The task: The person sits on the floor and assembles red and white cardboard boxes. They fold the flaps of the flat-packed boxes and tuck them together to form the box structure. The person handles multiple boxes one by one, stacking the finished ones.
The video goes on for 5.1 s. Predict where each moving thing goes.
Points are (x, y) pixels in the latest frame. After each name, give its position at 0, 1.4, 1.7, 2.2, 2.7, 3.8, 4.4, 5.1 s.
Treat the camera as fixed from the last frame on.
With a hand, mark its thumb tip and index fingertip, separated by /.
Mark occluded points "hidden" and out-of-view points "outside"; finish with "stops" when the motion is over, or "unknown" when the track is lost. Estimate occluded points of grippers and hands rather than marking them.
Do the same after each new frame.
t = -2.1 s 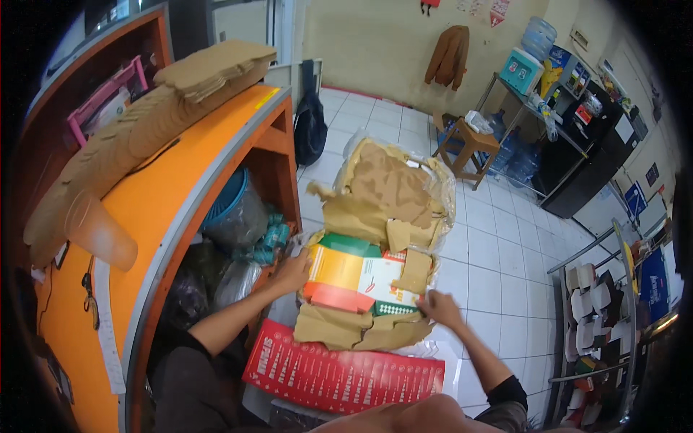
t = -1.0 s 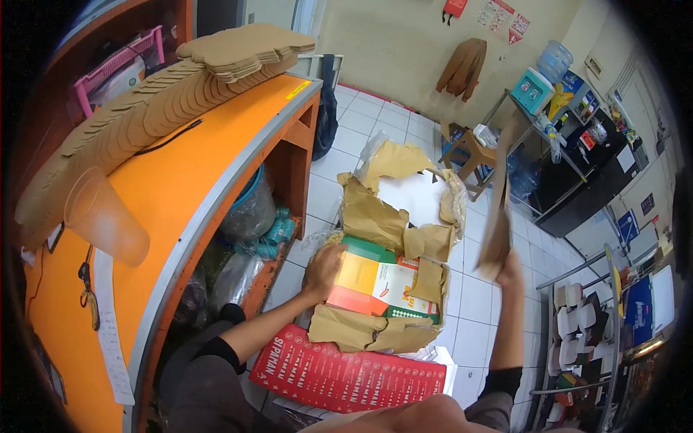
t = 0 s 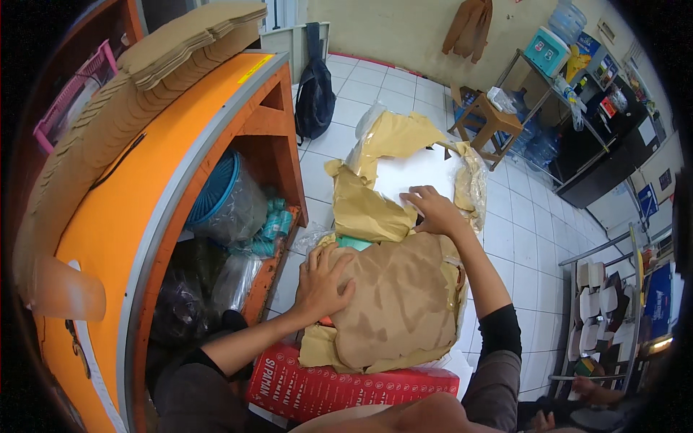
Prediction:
left hand: (350, 283)/(348, 256) (352, 279)/(351, 256) (345, 276)/(344, 253) (348, 271)/(346, 249) (382, 179)/(378, 163) (412, 103)/(410, 94) (402, 103)/(401, 93) (403, 101)/(398, 92)
right hand: (415, 229)/(406, 195) (450, 259)/(469, 241) (415, 271)/(440, 246) (422, 267)/(445, 249) (438, 182)/(452, 172) (450, 113)/(461, 112) (448, 112)/(456, 110) (504, 102)/(496, 94)

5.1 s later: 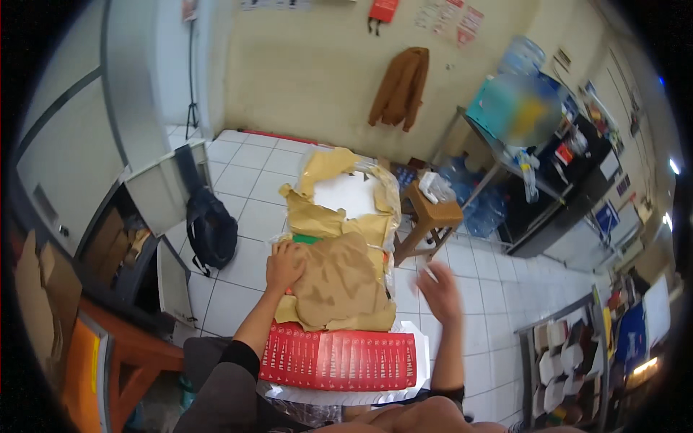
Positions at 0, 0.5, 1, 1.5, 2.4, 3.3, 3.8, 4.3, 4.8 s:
paper-wrapped bundle of white box blanks: (344, 196) (344, 196) (357, 199) (347, 205) (353, 197) (354, 199) (358, 194) (302, 200) (230, 236)
left hand: (303, 259)/(297, 246) (314, 264)/(306, 245) (328, 195)/(300, 180) (302, 191)/(296, 192) (292, 194)/(294, 197) (305, 180)/(302, 179) (302, 181)/(301, 181) (245, 214)/(251, 216) (158, 245)/(166, 242)
right hand: (433, 285)/(425, 264) (590, 396)/(593, 372) (427, 203)/(427, 211) (394, 216)/(402, 222) (413, 189)/(419, 188) (414, 210)/(419, 211) (416, 197)/(422, 195) (358, 170)/(364, 166) (287, 196)/(291, 196)

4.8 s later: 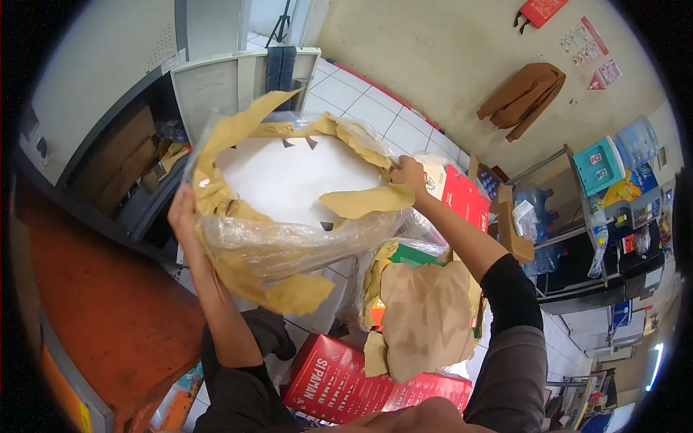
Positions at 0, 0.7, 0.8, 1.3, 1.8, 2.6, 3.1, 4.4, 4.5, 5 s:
paper-wrapped bundle of white box blanks: (298, 195) (475, 314) (480, 326) (454, 367) stops
stack of flat red and white box blanks: (455, 193) (455, 193) (455, 193) (455, 193) (455, 193) (571, 173) (507, 311) (466, 316) (448, 302) (455, 312)
left hand: (183, 184)/(197, 180) (307, 246)/(319, 247) (341, 260)/(348, 265) (511, 259)/(521, 240) (503, 286)/(507, 268) (509, 286)/(513, 268) outside (418, 363)/(413, 339) (387, 332)/(376, 312) (400, 345)/(392, 325)
right hand: (393, 167)/(397, 168) (513, 321)/(513, 317) (502, 335)/(505, 330) (505, 271)/(498, 274) (467, 221)/(464, 230) (575, 186)/(578, 183) (474, 377)/(491, 356) (483, 303)/(505, 307) (475, 307)/(498, 310) (477, 324)/(502, 328)

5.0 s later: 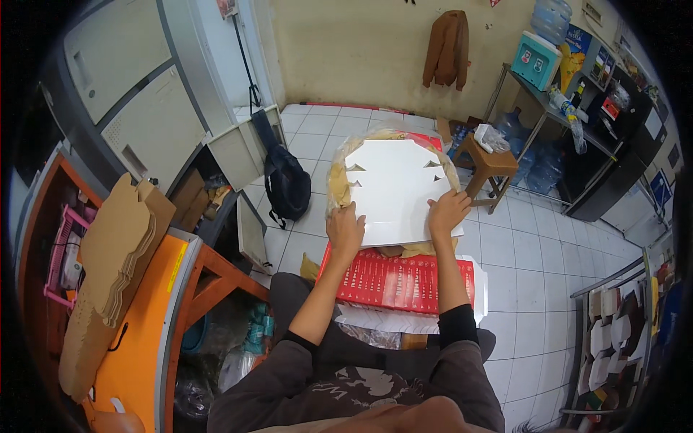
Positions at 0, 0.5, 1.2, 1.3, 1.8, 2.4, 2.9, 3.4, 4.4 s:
stack of flat red and white box blanks: (396, 193) (399, 177) (390, 170) (391, 161) (360, 167) stops
red and white folding box: hidden (399, 174) (386, 155) (391, 151) (391, 212) (392, 227) (390, 239) (395, 231) (403, 224)
left hand: (363, 218)/(351, 207) (362, 212)/(360, 195) (349, 192)/(348, 182) (355, 194)/(353, 184) (383, 230)/(375, 226) (397, 194)/(405, 194) (392, 213)/(405, 203) (387, 242)/(405, 205) (379, 248)/(381, 242)
right hand: (431, 201)/(452, 196) (451, 188)/(452, 181) (445, 189)/(451, 179) (449, 188)/(455, 175) (438, 201)/(436, 187) (429, 207)/(421, 199) (426, 222)/(421, 207) (429, 222)/(436, 193) (397, 258)/(401, 249)

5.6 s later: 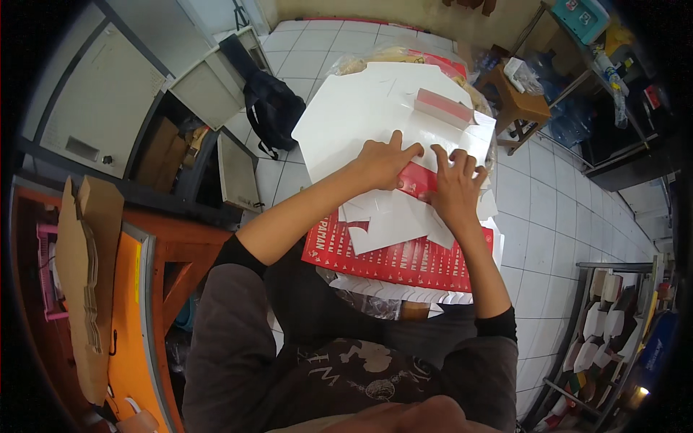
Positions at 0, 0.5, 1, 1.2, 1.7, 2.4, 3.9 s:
red and white folding box: (424, 152) (430, 152) (421, 154) (424, 153) (423, 157) (418, 146) (419, 186)
left hand: (399, 184)/(416, 154) (400, 175)/(415, 165) (390, 188)/(411, 195) (392, 193)/(411, 196) (388, 203)/(405, 197) (444, 230)/(443, 202) (443, 186)/(465, 154)
right hand: (425, 194)/(436, 149) (456, 231)/(450, 210) (451, 196)/(455, 192) (448, 194)/(459, 188) (446, 204)/(467, 166) (468, 137)/(476, 109) (467, 177)/(466, 160)

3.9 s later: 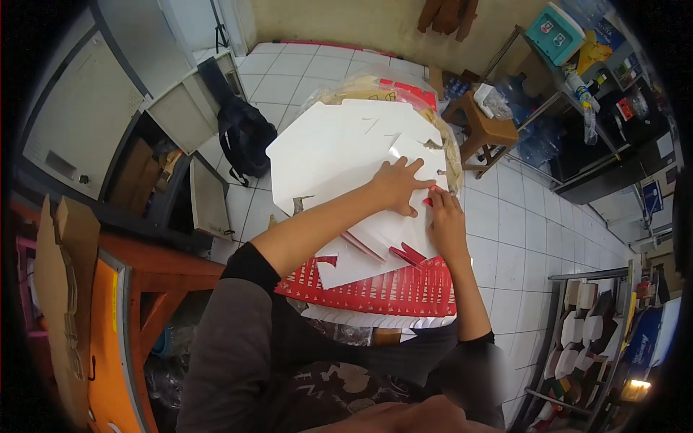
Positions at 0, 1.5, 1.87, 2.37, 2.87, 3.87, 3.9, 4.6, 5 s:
red and white folding box: (388, 216) (389, 188) (381, 201) (381, 212) (389, 186) (380, 182) (380, 181) (386, 181) (386, 184)
left hand: (411, 216)/(433, 184) (358, 193)/(367, 149) (357, 193)/(365, 146) (356, 196)/(367, 144) (347, 186)/(365, 139) (332, 182)/(333, 178) (333, 181)/(334, 178) (334, 200)/(336, 173) (334, 195)/(347, 179)
right hand: (434, 207)/(434, 190) (388, 147)/(397, 124) (377, 143)/(377, 139) (370, 165)/(371, 150) (341, 204)/(346, 181) (337, 208)/(343, 197) (339, 206)/(345, 196) (345, 202)/(362, 166) (345, 208)/(357, 168)

